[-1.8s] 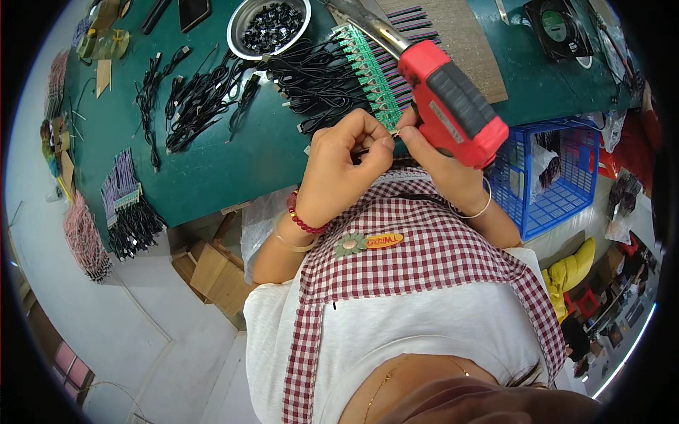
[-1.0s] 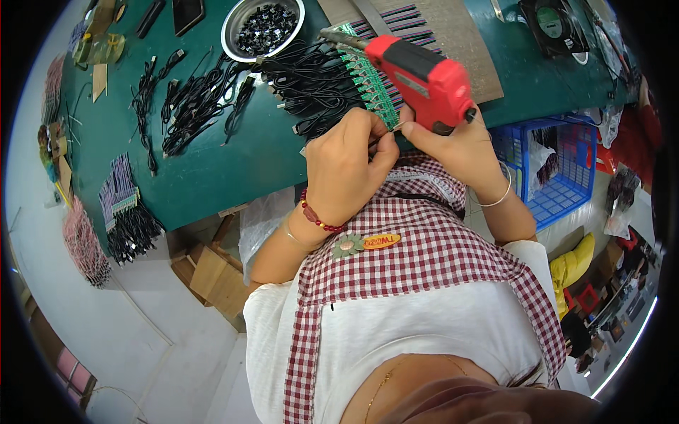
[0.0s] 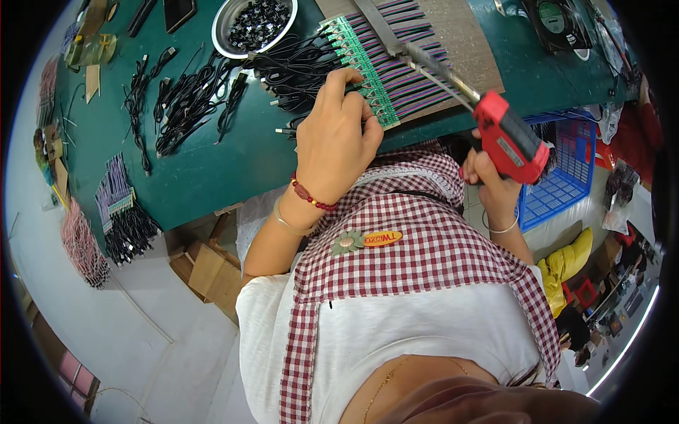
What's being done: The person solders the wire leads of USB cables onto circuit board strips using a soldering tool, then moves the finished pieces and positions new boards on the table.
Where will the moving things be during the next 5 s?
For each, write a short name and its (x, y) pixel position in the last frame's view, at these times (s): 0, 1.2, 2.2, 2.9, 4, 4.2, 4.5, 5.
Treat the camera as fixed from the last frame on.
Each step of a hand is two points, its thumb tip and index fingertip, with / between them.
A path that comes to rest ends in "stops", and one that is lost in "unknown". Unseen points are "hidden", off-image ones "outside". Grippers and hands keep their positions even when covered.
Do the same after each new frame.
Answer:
red soldering gun: (507, 136) (493, 184) (499, 184) (515, 149) (525, 134) (491, 94) (458, 79) (451, 84)
black USB cable: (313, 119) hidden (310, 117) (330, 125) (330, 125) hidden hidden hidden
black USB cable: hidden hidden hidden (191, 133) (213, 127) (304, 139) (344, 144) (350, 140)
right hand: (474, 154)/(473, 130) (462, 201)/(466, 190) (469, 197)/(472, 181) (489, 163)/(486, 138) (493, 146)/(491, 117) (439, 123)/(443, 94) (407, 113)/(409, 100) (405, 123)/(406, 106)

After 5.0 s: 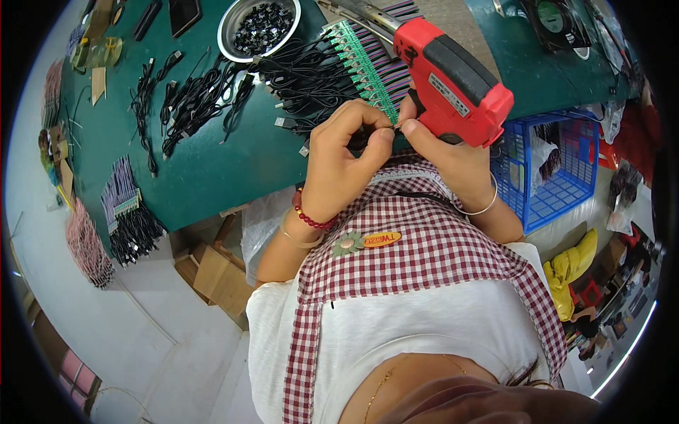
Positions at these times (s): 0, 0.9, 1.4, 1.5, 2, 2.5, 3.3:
red soldering gun: (450, 85) (442, 91) (504, 168) (501, 179) (492, 189) (496, 190) (496, 193)
black USB cable: (352, 141) (351, 140) (332, 134) stops
left hand: (382, 136)/(380, 132) (376, 131)/(373, 127) (370, 124)/(367, 121) (371, 124)/(367, 121) (372, 123)/(367, 121) (371, 122)/(367, 119) (372, 124)/(371, 117)
right hand: (406, 124)/(407, 107) (404, 131)/(405, 120) (478, 185)/(476, 163) (473, 197)/(472, 183) (465, 206)/(467, 196) (468, 207)/(469, 198) (470, 207)/(470, 200)

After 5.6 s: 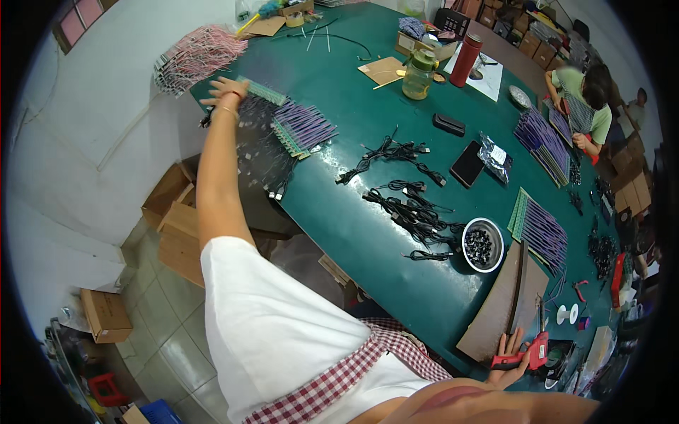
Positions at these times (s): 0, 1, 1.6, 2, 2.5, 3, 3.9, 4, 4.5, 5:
green circuit strip with black cables: (260, 94) (269, 102) (236, 86) (156, 75) (231, 108) (233, 111) (230, 114) (228, 114) (250, 112) (250, 112)
left hand: (247, 82)/(217, 77) (291, 111)/(271, 96) (231, 84)/(226, 84) (161, 85)/(158, 82) (251, 97)/(241, 92) (243, 108)/(227, 107) (222, 116)/(215, 110) (221, 116)/(214, 110) (273, 84)/(271, 71) (512, 203)/(507, 182)
right hand: (529, 352)/(529, 342) (522, 357)/(521, 349) (521, 354)/(521, 345) (522, 354)/(521, 346) (521, 354)/(520, 346) (521, 354)/(521, 345) (519, 356)/(519, 347) stops

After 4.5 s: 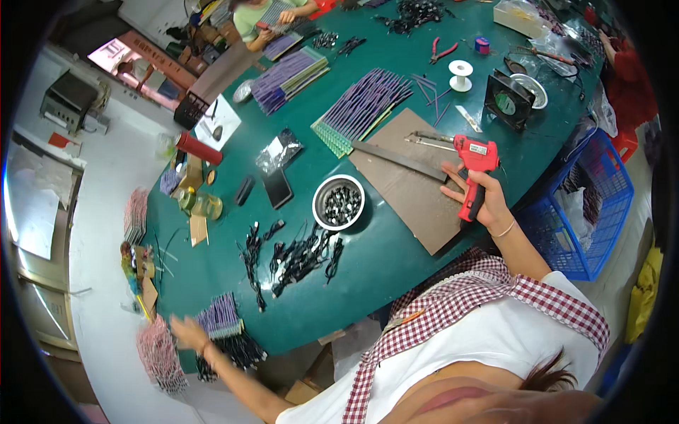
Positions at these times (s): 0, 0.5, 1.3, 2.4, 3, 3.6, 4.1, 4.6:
red soldering gun: (476, 156) (484, 158) (472, 148) (452, 101) (461, 163) (457, 161) (464, 168) (494, 162)
green circuit strip with purple wires: (355, 111) (356, 111) (347, 105) (414, 214) (426, 201) (424, 205) (430, 205) (428, 197)
long flat metal bar: (400, 161) (397, 165) (401, 160) (396, 152) (393, 175) stops
left hand: (190, 320)/(180, 318) (330, 131)/(311, 131) (300, 115)/(300, 115) (370, 239)/(370, 223) (396, 216)/(394, 216) (396, 219)/(393, 218) (400, 225)/(398, 224) unknown
right hand: (472, 173)/(463, 166) (477, 175)/(468, 167) (465, 167)/(456, 160) (443, 111)/(437, 121) (447, 175)/(439, 171) (445, 174)/(435, 172) (454, 181)/(446, 179) (486, 179)/(475, 172)

